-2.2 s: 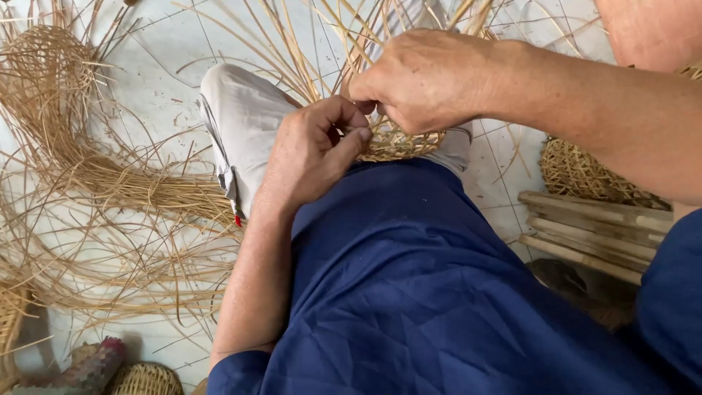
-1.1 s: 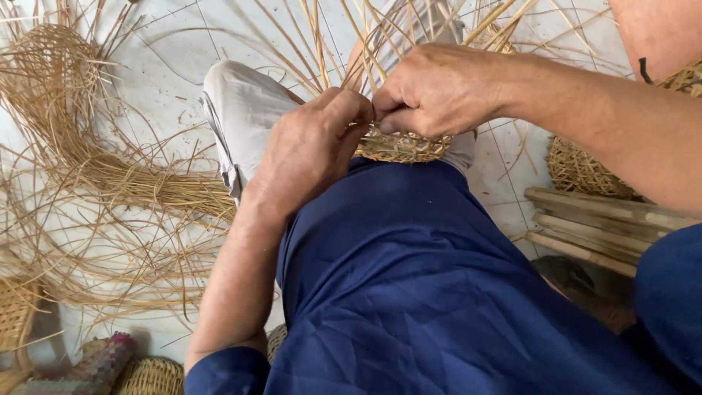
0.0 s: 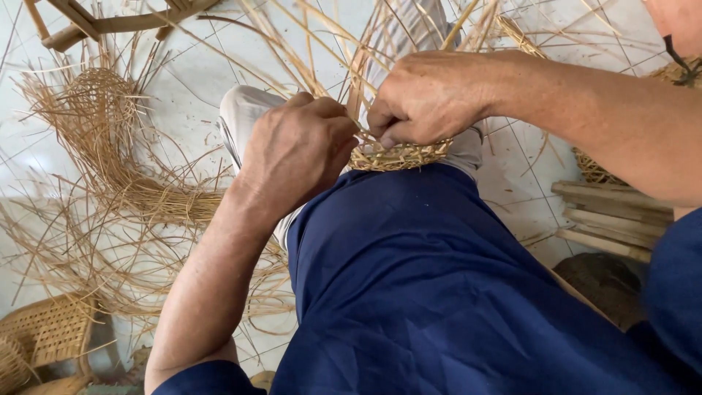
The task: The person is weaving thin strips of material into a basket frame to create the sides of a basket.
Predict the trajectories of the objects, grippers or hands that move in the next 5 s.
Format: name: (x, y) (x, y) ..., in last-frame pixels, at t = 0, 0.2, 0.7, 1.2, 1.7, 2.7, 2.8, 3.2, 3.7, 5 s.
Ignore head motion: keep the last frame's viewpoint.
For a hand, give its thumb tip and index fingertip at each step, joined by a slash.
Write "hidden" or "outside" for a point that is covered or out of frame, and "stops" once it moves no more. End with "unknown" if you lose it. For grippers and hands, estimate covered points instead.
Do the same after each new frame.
long thin weaving strip: (360, 127) (362, 111) (342, 146) (310, 160) (359, 126) (332, 91) (306, 91) (330, 81) (359, 104) (321, 78)
left hand: (355, 135)/(337, 145) (365, 153)/(360, 134) (355, 183)/(309, 184) (268, 181)/(267, 188) (342, 157)/(332, 167) (387, 158)/(365, 145) (389, 158)/(365, 148) (384, 154)/(364, 128) (393, 169)/(366, 125) (370, 152)/(354, 154)
right hand: (385, 145)/(398, 146) (387, 152)/(390, 150) (389, 150)/(395, 152) (391, 154)/(390, 152) (402, 135)/(410, 140) (400, 168)/(440, 143) (402, 165)/(431, 148) (412, 132)/(401, 140) (406, 139)/(419, 141) (404, 138)/(408, 143)

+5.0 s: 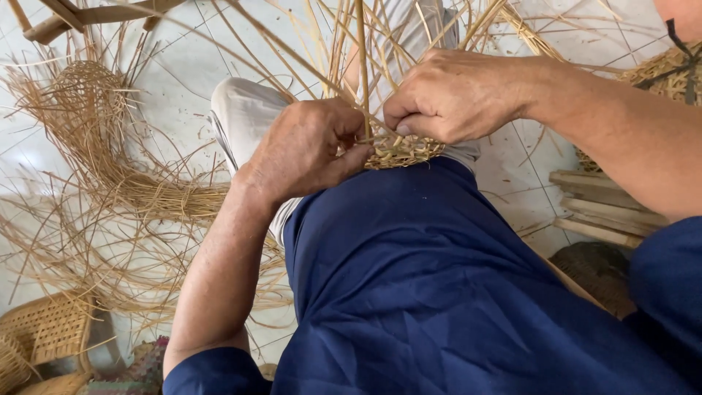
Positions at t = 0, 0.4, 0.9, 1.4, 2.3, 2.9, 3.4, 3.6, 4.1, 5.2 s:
long thin weaving strip: (313, 68) (342, 72) (327, 71) (317, 80) (293, 90) (313, 76) hidden hidden hidden (252, 81)
left hand: (366, 146)/(349, 148) (369, 141)/(361, 142) (357, 145)/(377, 137) (381, 143)/(378, 131) (383, 124)/(379, 126) (385, 124)/(373, 128) (377, 137)/(373, 138) (386, 140)/(390, 125) (385, 135)/(382, 130) (373, 142)/(363, 148)
right hand: (401, 131)/(405, 135) (401, 128)/(409, 135) (393, 132)/(425, 135) (397, 132)/(417, 140) (395, 152)/(420, 132) (378, 135)/(399, 116) (387, 109)/(407, 120) (385, 123)/(405, 121) (390, 102)/(397, 111) (421, 132)/(416, 132)

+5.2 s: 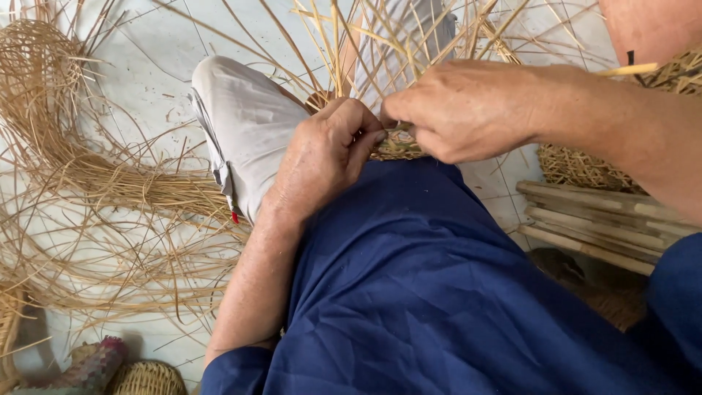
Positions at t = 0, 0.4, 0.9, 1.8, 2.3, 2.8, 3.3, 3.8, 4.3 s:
small unfinished woven basket: (397, 144) (401, 141) (400, 145) (386, 134) (396, 135) (398, 128) (389, 131) (398, 144) (391, 143)
long thin weaving strip: (258, 55) (241, 53) (218, 67) (327, 87) (215, 54) (235, 97) (296, 109) hidden hidden
left hand: (379, 132)/(370, 137) (378, 132)/(367, 134) (375, 133)/(379, 112) (248, 28)/(283, 22) unknown
right hand: (427, 126)/(420, 127) (430, 117)/(413, 127) (403, 127)/(399, 131) (396, 131)/(409, 145) (410, 134)/(409, 138) (398, 112)/(401, 123) (391, 110)/(395, 128) (385, 125)/(384, 135) (382, 129)/(391, 127)

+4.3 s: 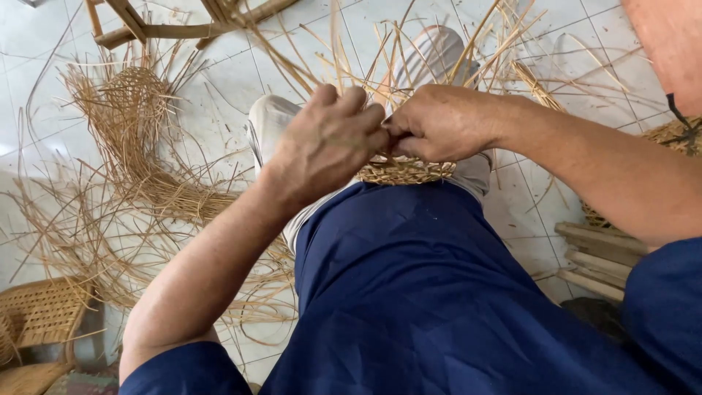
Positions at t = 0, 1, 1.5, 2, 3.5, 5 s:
small unfinished woven basket: (404, 167) (394, 167) (399, 167) (397, 163) (404, 149) (399, 158)
long thin weaving strip: hidden (322, 173) (312, 149) (326, 164) (248, 133) (290, 158)
left hand: (373, 141)/(370, 142) (286, 18)/(245, 90) (363, 19)/(288, 70) unknown
right hand: (396, 154)/(404, 153) (397, 162)/(402, 173) (405, 152)/(419, 162) (399, 161)/(427, 158) (402, 135)/(424, 135) (406, 149)/(410, 156)

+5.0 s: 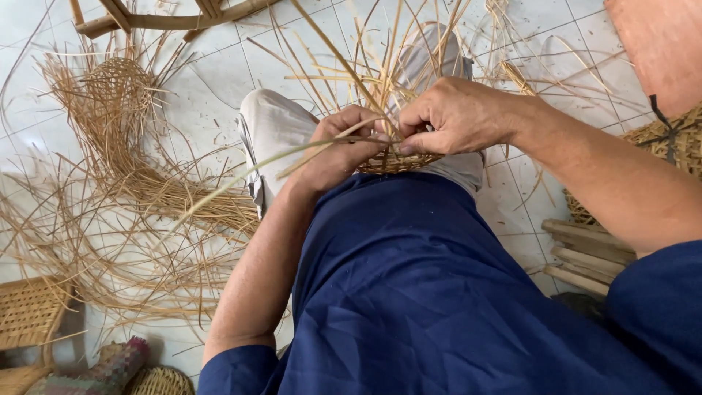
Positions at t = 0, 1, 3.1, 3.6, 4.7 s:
long thin weaving strip: (285, 154) (287, 162) hidden (324, 128) (336, 134)
left hand: (393, 143)/(392, 131) (388, 142)/(383, 137) (375, 129)/(373, 130) (380, 134)/(373, 133) (388, 140)/(379, 139)

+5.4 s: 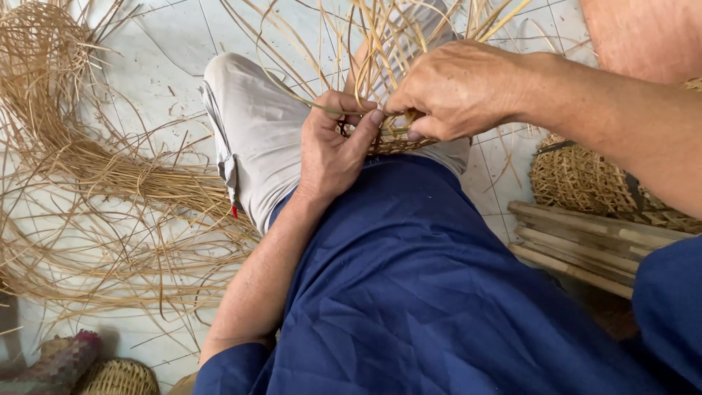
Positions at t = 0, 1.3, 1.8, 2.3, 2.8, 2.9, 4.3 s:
small unfinished woven basket: (393, 134) (397, 130) (399, 133) (401, 137) (391, 137) (393, 136) (410, 129)
long thin weaving strip: (307, 102) (366, 132) (371, 109) (293, 105) (323, 140) (295, 88) (307, 94)
left hand: (376, 114)/(366, 113) (383, 131)/(375, 123) (368, 101)/(367, 86) (372, 117)/(353, 112) (285, 138)/(257, 172) (251, 36)/(224, 17) (398, 143)/(391, 118)
right hand: (416, 133)/(426, 119) (399, 112)/(408, 121) (391, 122)/(396, 127) (390, 125)/(403, 134) (396, 132)/(412, 140) (397, 137)/(412, 145) (435, 136)/(402, 114)

